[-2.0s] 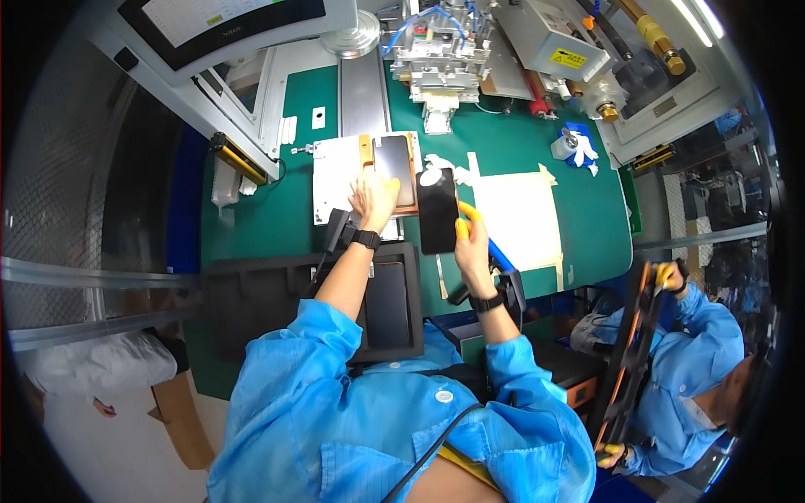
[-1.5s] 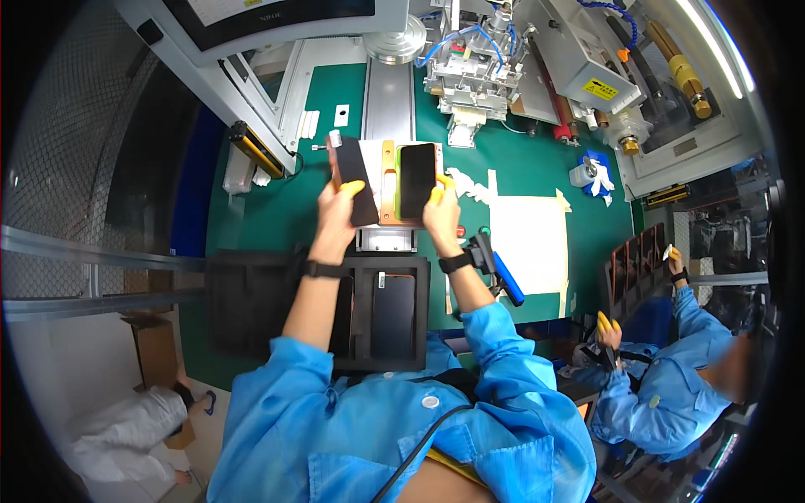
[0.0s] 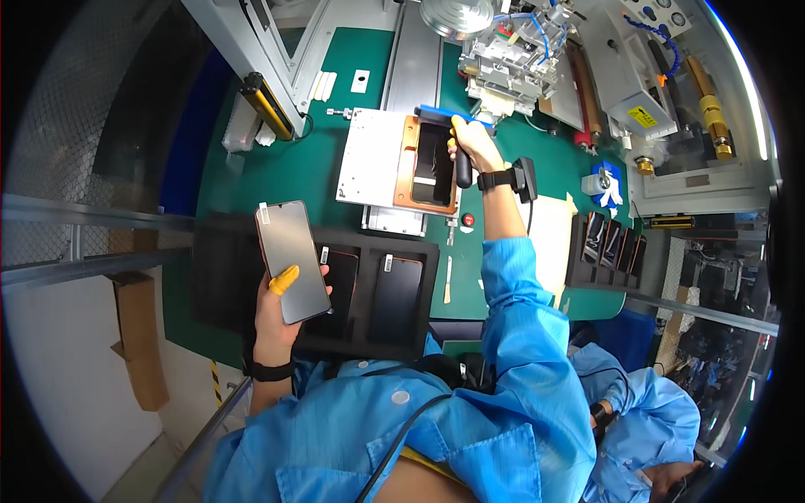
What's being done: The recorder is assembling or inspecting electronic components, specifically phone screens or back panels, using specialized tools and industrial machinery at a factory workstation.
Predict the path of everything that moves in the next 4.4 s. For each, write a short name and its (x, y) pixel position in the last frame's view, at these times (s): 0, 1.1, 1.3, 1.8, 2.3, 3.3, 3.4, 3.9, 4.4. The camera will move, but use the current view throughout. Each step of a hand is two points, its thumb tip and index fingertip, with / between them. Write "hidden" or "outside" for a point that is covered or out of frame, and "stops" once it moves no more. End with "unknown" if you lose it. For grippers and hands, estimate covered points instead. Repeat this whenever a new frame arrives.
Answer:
blue roller with black handle: (459, 132) (473, 217) (455, 205) (314, 235) (308, 229) (318, 233) (318, 232) (456, 132) (466, 132)
black phone with orange rim: (293, 262) (263, 280) (274, 280) stops
white wiping cloth: (479, 167) (479, 167) (479, 167) (479, 167) (456, 140) (455, 138) (457, 144) hidden hidden
left hand: (292, 269)/(297, 249) (264, 287)/(245, 263) (270, 297)/(251, 260) (380, 290)/(380, 280) (349, 287)/(348, 286) (357, 292)/(357, 292) (358, 293)/(358, 292) (418, 292)/(412, 267) (356, 290)/(356, 279)
right hand: (455, 113)/(452, 137) (472, 210)/(470, 223) (460, 197)/(455, 212) (396, 189)/(412, 198) (413, 153)/(432, 156) (413, 155)/(430, 158) (411, 158)/(428, 162) (447, 123)/(445, 140) (456, 125)/(456, 140)

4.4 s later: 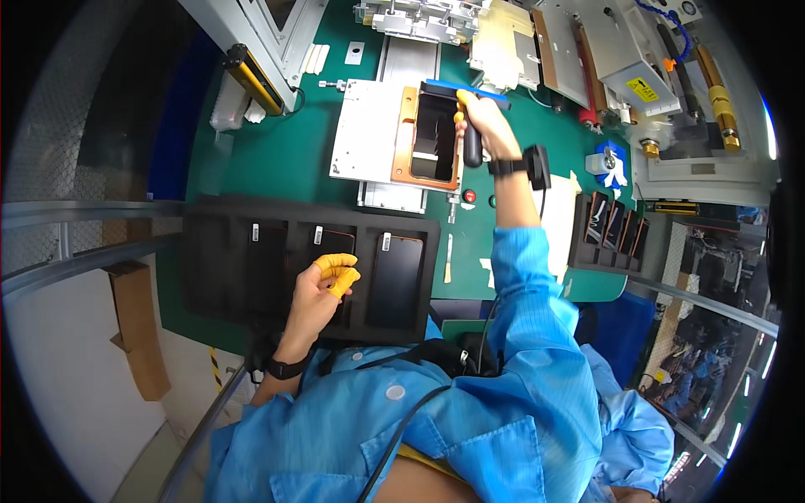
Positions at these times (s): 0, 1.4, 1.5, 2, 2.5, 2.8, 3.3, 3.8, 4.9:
blue roller with black handle: (468, 108) (295, 220) (294, 217) (287, 230) (426, 152) (449, 145) (447, 173) (516, 223) (492, 254)
small white sticker: hidden (446, 110) (433, 113) (474, 101) hidden hidden hidden hidden hidden
left hand: (353, 276)/(352, 263) (343, 287)/(342, 287) (343, 286)/(342, 286) (347, 292)/(345, 294) (430, 287)/(427, 269) (384, 294)/(385, 280) (358, 278)/(362, 269) (360, 281)/(366, 272) (342, 201)/(349, 195)
right hand: (457, 100)/(457, 116) (459, 107)/(467, 104) (441, 107)/(446, 103) (482, 100)/(485, 96) (426, 154)/(424, 170) (446, 145)/(443, 151) (443, 170)/(444, 180) (516, 218)/(510, 224) (477, 247)/(477, 254)

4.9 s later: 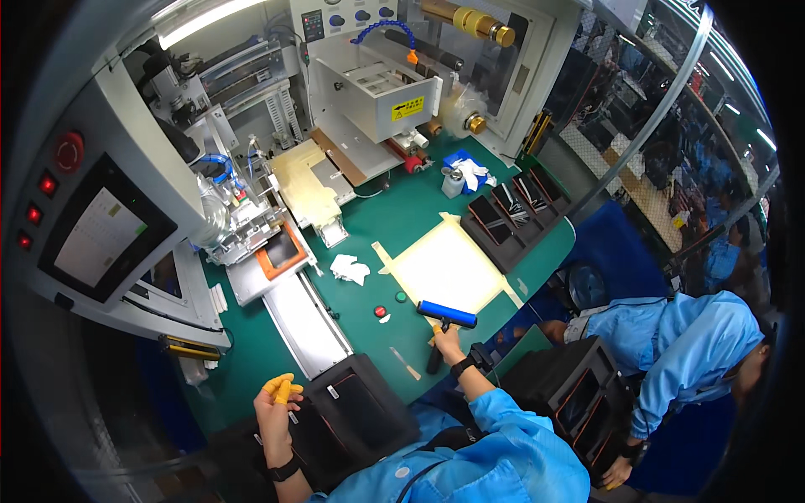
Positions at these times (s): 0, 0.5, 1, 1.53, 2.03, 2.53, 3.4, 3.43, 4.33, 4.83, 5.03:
black foam tray: (321, 428) (321, 428) (321, 428) (321, 428) (321, 428) (321, 428) (306, 438) (305, 436) outside outside outside
black phone with orange rim: (280, 249) (280, 249) (280, 249) (303, 303) (311, 382) (311, 393) (262, 455) (262, 452) outside outside outside
black phone with orange rim: (276, 450) (276, 450) (276, 450) (276, 450) (276, 450) (276, 450) (295, 441) (294, 438) outside outside outside
left hand: (285, 384)/(289, 377) (271, 362)/(273, 356) (304, 313)/(301, 310) (296, 318)/(289, 310) (307, 404)/(295, 393) (304, 412)/(296, 402) (248, 488)/(250, 481) (248, 486)/(251, 478) outside outside outside
right hand: (433, 327)/(440, 330) (438, 330)/(468, 314) (405, 358)/(404, 342) (396, 354)/(394, 346) (384, 345)/(378, 339) (382, 347)/(373, 342) (402, 340)/(394, 344) (402, 339)/(395, 343) (373, 449)/(367, 452) (351, 465)/(346, 469) (351, 473)/(359, 468)

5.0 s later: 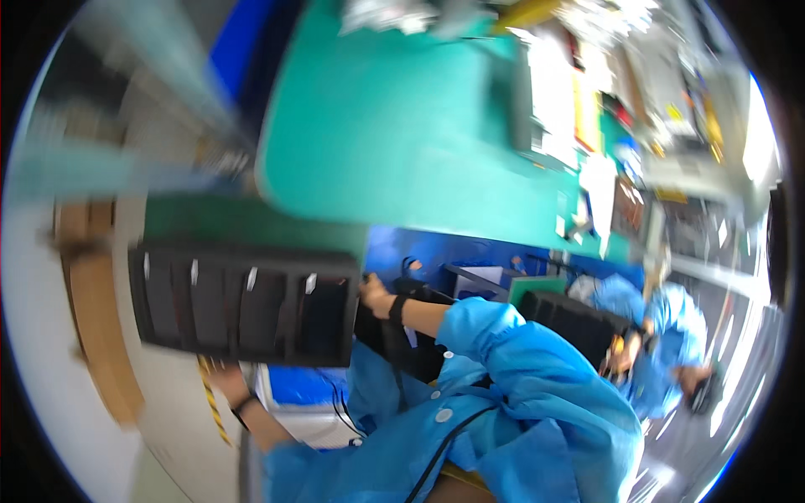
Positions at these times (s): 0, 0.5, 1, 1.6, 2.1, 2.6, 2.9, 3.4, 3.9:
black foam tray: (633, 215) (633, 215) (630, 215) (623, 232) (595, 236) (539, 229) (467, 206) (473, 201) (473, 201)
black phone with orange rim: (641, 203) (641, 203) (629, 202) (630, 217) (597, 215) (614, 241) (543, 209) (545, 205) (559, 202)
black phone with orange rim: (652, 211) (652, 211) (643, 211) (639, 223) (611, 221) (575, 222) (496, 191) (511, 185) (511, 185)
left hand: (207, 363)/(204, 350) (486, 295)/(490, 267) (622, 210)/(613, 213) (585, 226)/(586, 206) (576, 234)/(576, 202) (401, 179)/(393, 137) (319, 164)/(306, 130) (508, 161)/(503, 134) (597, 117)/(588, 102)
right hand: (354, 282)/(359, 282) (577, 191)/(576, 182) (595, 209)/(597, 210) (621, 236)/(620, 226) (618, 240)/(611, 242) (581, 257)/(578, 256) (528, 223)/(531, 224) (526, 217)/(531, 203) (544, 217)/(544, 209)

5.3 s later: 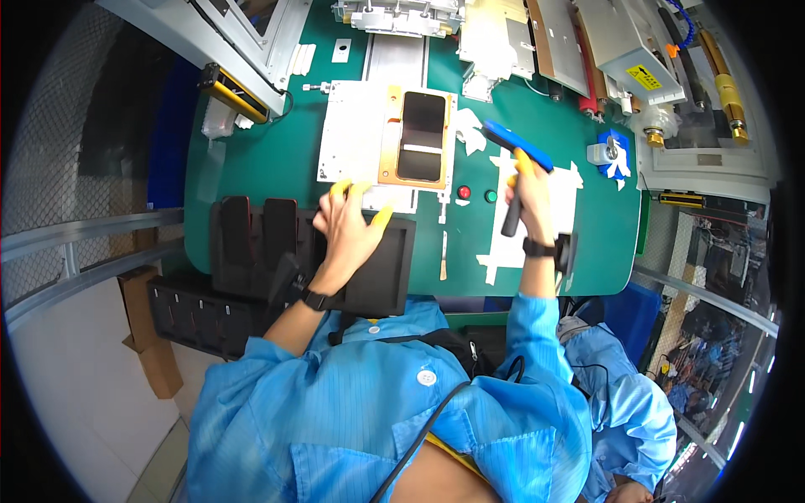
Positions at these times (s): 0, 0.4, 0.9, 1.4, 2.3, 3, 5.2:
blue roller with black handle: (517, 161) (446, 175) (446, 194) (448, 202) (517, 226) (518, 252) (502, 250)
black phone with orange rim: (421, 136) (421, 136) (421, 136) (421, 136) (421, 136) hidden (336, 181)
black phone with orange rim: (334, 239) (334, 239) (334, 239) (334, 239) (334, 239) hidden (428, 125)
left hand: (389, 213)/(367, 183) (348, 237)/(332, 216) (337, 233)/(324, 212) (332, 238)/(321, 219) (337, 234)/(330, 215) (332, 214)/(327, 198) (312, 157)/(328, 147)
right hand: (521, 154)/(515, 167) (444, 171)/(447, 183) (443, 186)/(451, 181) (443, 196)/(451, 201) (519, 216)/(514, 227) (522, 244)/(518, 252) (427, 144)/(432, 134)

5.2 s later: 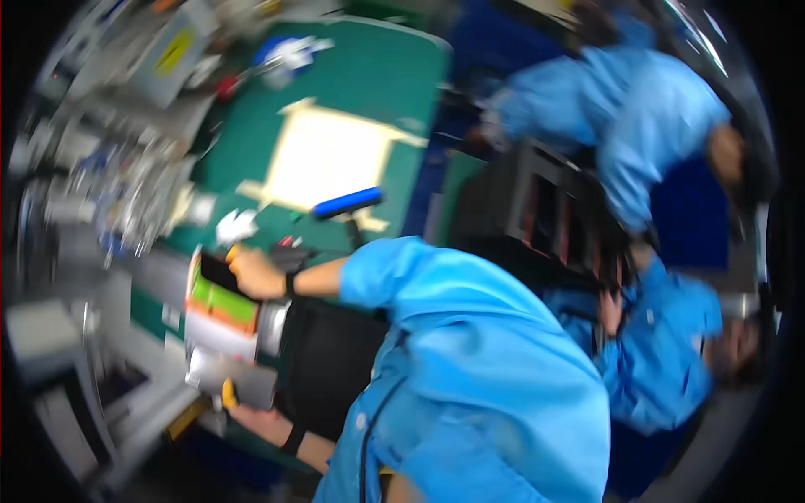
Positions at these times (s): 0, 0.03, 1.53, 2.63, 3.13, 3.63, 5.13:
blue roller with black handle: (350, 211) (350, 211) (204, 246) (229, 273) (328, 189) (375, 203) (348, 213)
black phone with orange rim: (233, 379) (237, 383) (320, 370) (316, 383) (325, 367) (341, 340) (332, 338)
black phone with orange rim: (220, 273) (220, 273) (210, 303) stops
left hand: (225, 380)/(225, 360) (230, 386)/(231, 366) (329, 359)/(317, 350) (313, 382)/(311, 366) (314, 368)/(322, 348) (326, 344)/(335, 326) (293, 363)/(292, 353)
right hand: (234, 278)/(227, 271) (238, 274)/(230, 268) (197, 244)/(215, 248) (225, 268)/(245, 265) (318, 184)/(331, 185) (367, 188)/(375, 196) (324, 249)/(319, 247)

